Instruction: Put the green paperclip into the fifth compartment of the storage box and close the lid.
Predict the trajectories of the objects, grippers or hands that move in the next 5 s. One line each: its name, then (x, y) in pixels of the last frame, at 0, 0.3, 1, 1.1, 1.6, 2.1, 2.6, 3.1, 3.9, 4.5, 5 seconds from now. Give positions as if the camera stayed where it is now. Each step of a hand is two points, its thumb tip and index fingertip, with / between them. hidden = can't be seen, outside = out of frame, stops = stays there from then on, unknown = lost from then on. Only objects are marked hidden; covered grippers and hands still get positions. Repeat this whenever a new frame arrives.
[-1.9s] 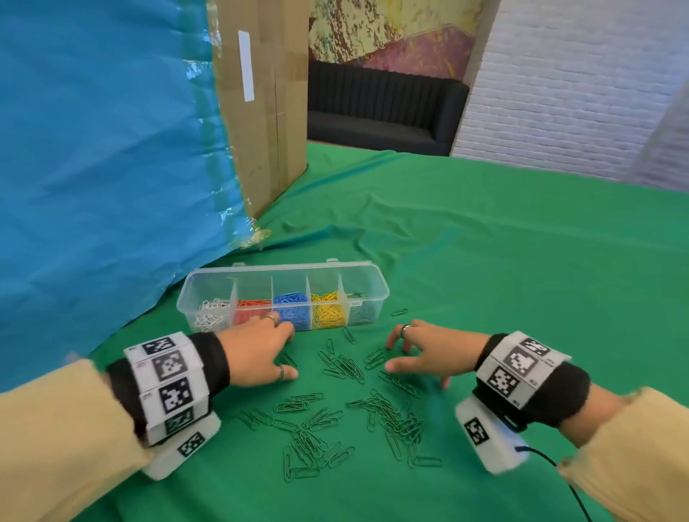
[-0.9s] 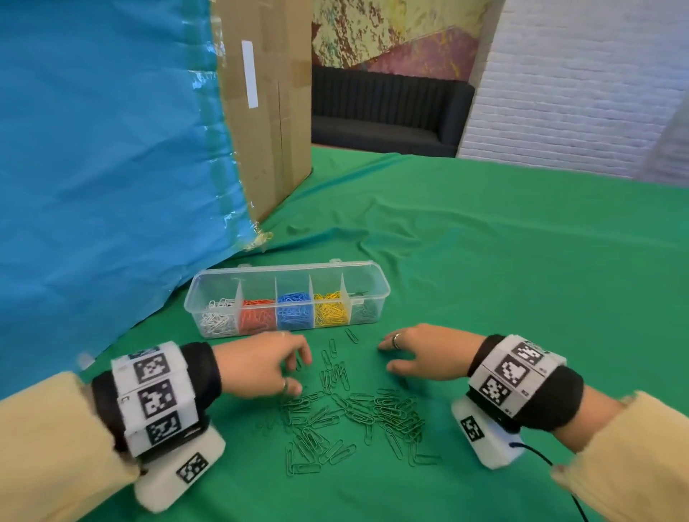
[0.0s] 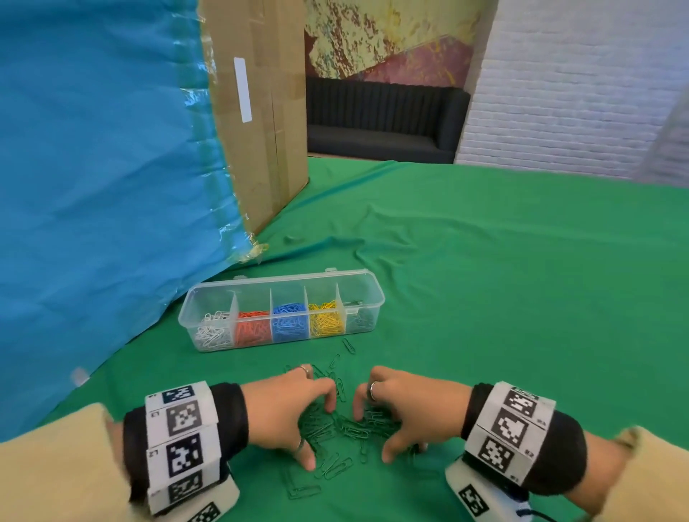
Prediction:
bunch of green paperclips: (347, 426) (350, 414) (359, 282) (358, 289) (350, 423) (355, 428) (364, 419) (360, 283) (357, 423) (346, 423) (351, 418)
left hand: (319, 465)/(335, 407) (330, 413)/(334, 401) (350, 274)/(351, 269) (349, 277)/(353, 276) (312, 401)/(310, 381) (321, 485)/(356, 378) (340, 405)/(341, 398) (354, 270)/(356, 268) (303, 371)/(305, 356) (311, 464)/(338, 365) (329, 406)/(330, 403)
right hand: (380, 458)/(355, 416) (377, 416)/(371, 409) (365, 280)/(365, 276) (365, 274)/(362, 270) (415, 378)/(426, 377) (404, 473)/(367, 395) (395, 422)/(391, 414) (367, 272)/(366, 268) (391, 384)/(393, 372) (347, 406)/(339, 384) (377, 421)/(372, 412)

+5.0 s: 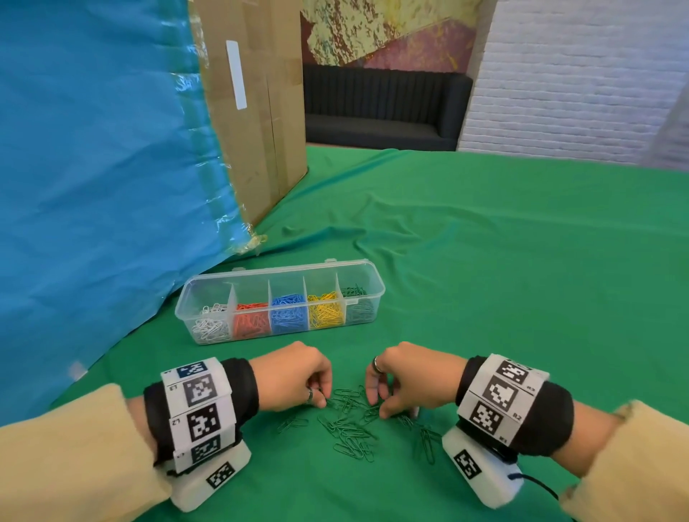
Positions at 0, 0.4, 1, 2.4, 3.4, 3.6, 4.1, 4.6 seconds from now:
bunch of green paperclips: (351, 409) (370, 316) (358, 300) stops
left hand: (329, 397)/(330, 394) (352, 289)/(351, 282) (335, 270)/(353, 260) (344, 381)/(334, 352) (326, 382)/(333, 378) (329, 384)/(334, 380) (353, 332)/(353, 323) (356, 275)/(361, 264)
right hand: (377, 413)/(372, 403) (381, 338)/(381, 330) (372, 273)/(371, 271) (419, 407)/(420, 395) (380, 278)/(380, 281) (389, 354)/(389, 351) (417, 418)/(407, 418) (370, 261)/(368, 263)

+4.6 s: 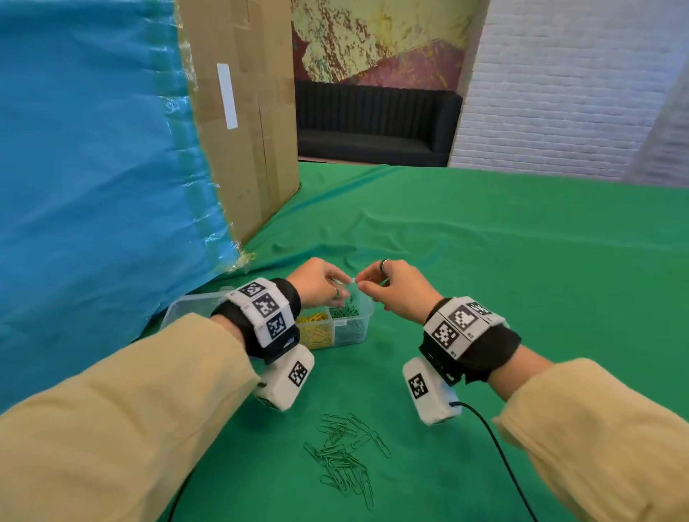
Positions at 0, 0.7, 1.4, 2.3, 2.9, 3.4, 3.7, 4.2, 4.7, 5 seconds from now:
bunch of green paperclips: (346, 320) (344, 443) (335, 444) (344, 320) (344, 320) (344, 320) (344, 320) (344, 320) (339, 452) (333, 448)
left hand: (344, 295)/(349, 284) (331, 453)/(341, 404) (318, 430)/(329, 420) (332, 277)/(345, 275) (304, 298)/(315, 302) (302, 293)/(313, 297) (307, 281)/(318, 283) (347, 290)/(344, 288) (321, 447)/(348, 428) (313, 439)/(327, 427)
right hand: (358, 282)/(356, 284) (347, 481)/(344, 428) (374, 454)/(367, 441) (365, 271)/(362, 272) (379, 396)/(374, 388) (356, 329)/(344, 300) (362, 332)/(345, 301) (380, 337)/(372, 333) (399, 447)/(389, 430) (344, 452)/(346, 442)

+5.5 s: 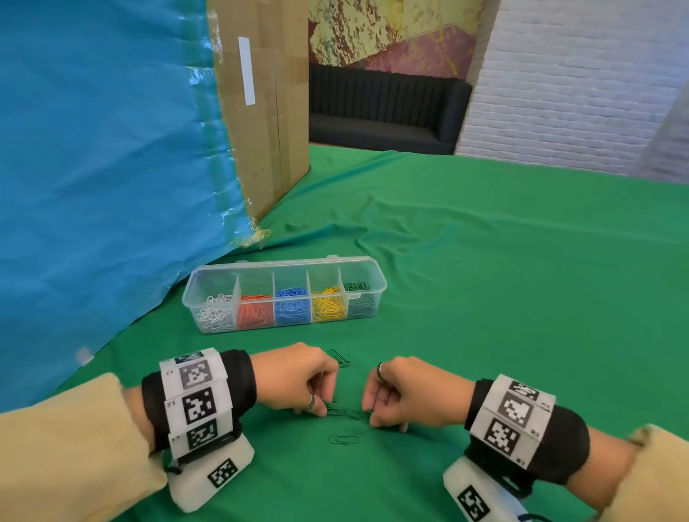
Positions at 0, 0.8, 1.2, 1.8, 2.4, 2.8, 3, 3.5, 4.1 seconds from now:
clear plastic storage box with hinged lid: (285, 294) (285, 294) (285, 294) (285, 294) (285, 294) (285, 294) (285, 294) (285, 294) (231, 324)
bunch of green paperclips: (344, 409) (315, 315) stops
left hand: (328, 407)/(326, 396) (310, 318)/(322, 289) (254, 302)/(293, 299) (274, 331)/(290, 315) (280, 327)/(303, 330) (285, 333)/(303, 334) (279, 330)/(301, 334) (282, 332)/(302, 333) (230, 303)/(243, 279)
right hand: (374, 415)/(369, 409) (359, 320)/(359, 322) (330, 370)/(329, 348) (340, 352)/(336, 350) (340, 447)/(329, 406) (357, 421)/(340, 418) (371, 411)/(355, 408) (327, 299)/(327, 279) (344, 306)/(334, 284)

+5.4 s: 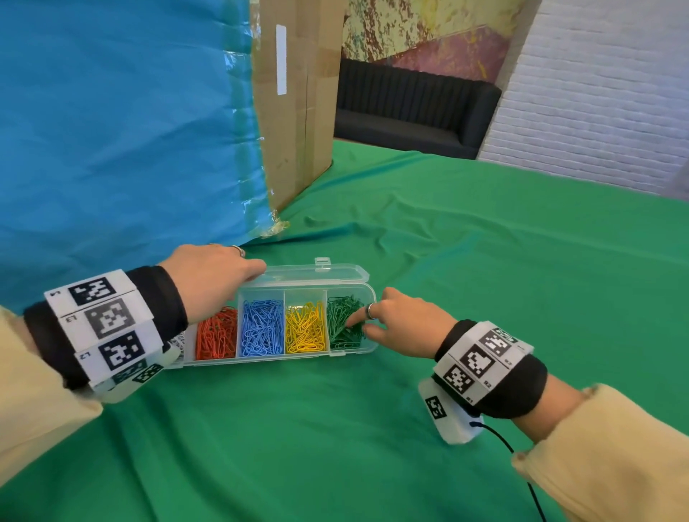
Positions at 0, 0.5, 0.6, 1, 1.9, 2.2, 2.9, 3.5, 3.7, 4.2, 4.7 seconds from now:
clear plastic storage box with hinged lid: (264, 320) (264, 319) (264, 320) (264, 319) (265, 319) (288, 315) (360, 327) (363, 322) stops
left hand: (218, 266)/(243, 276) (223, 264)/(245, 272) (225, 264)/(246, 274) (219, 264)/(247, 271) (230, 262)/(253, 269) (267, 271)/(275, 266) (274, 295)/(272, 286) (277, 295)/(276, 284) (277, 295)/(276, 284) (284, 295)/(281, 282) (283, 290)/(277, 279)
right hand: (359, 323)/(339, 321) (303, 334)/(322, 347) (306, 326)/(321, 339) (291, 324)/(302, 330) (292, 374)/(277, 346) (328, 361)/(314, 350) (353, 357)/(360, 340) (342, 333)/(338, 339) (305, 341)/(296, 339) (286, 335)/(288, 332) (442, 263)/(429, 250)

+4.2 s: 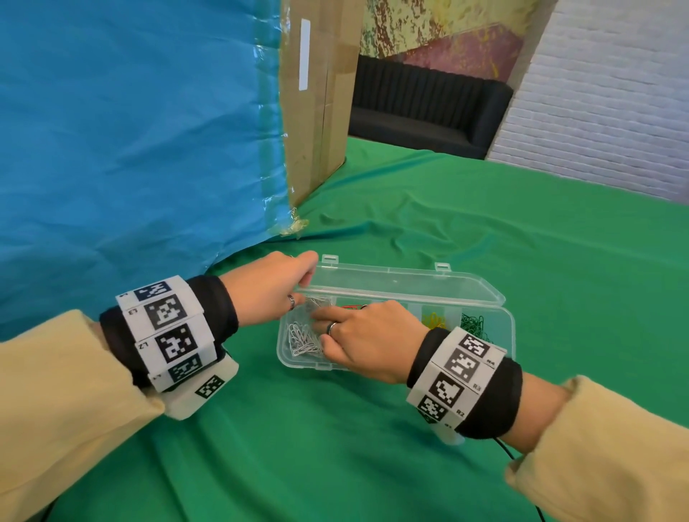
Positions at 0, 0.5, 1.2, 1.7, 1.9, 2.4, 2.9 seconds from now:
left hand: (308, 295)/(306, 282) (306, 289)/(301, 279) (290, 207)/(279, 216) (355, 352)/(354, 263) (341, 360)/(360, 270) (321, 345)/(363, 278) (353, 350)/(368, 277)
right hand: (312, 336)/(311, 333) (470, 267)/(457, 254) (498, 272)/(476, 270) (450, 349)/(448, 281) (448, 361)/(444, 282) (443, 359)/(439, 282) (444, 372)/(437, 283)

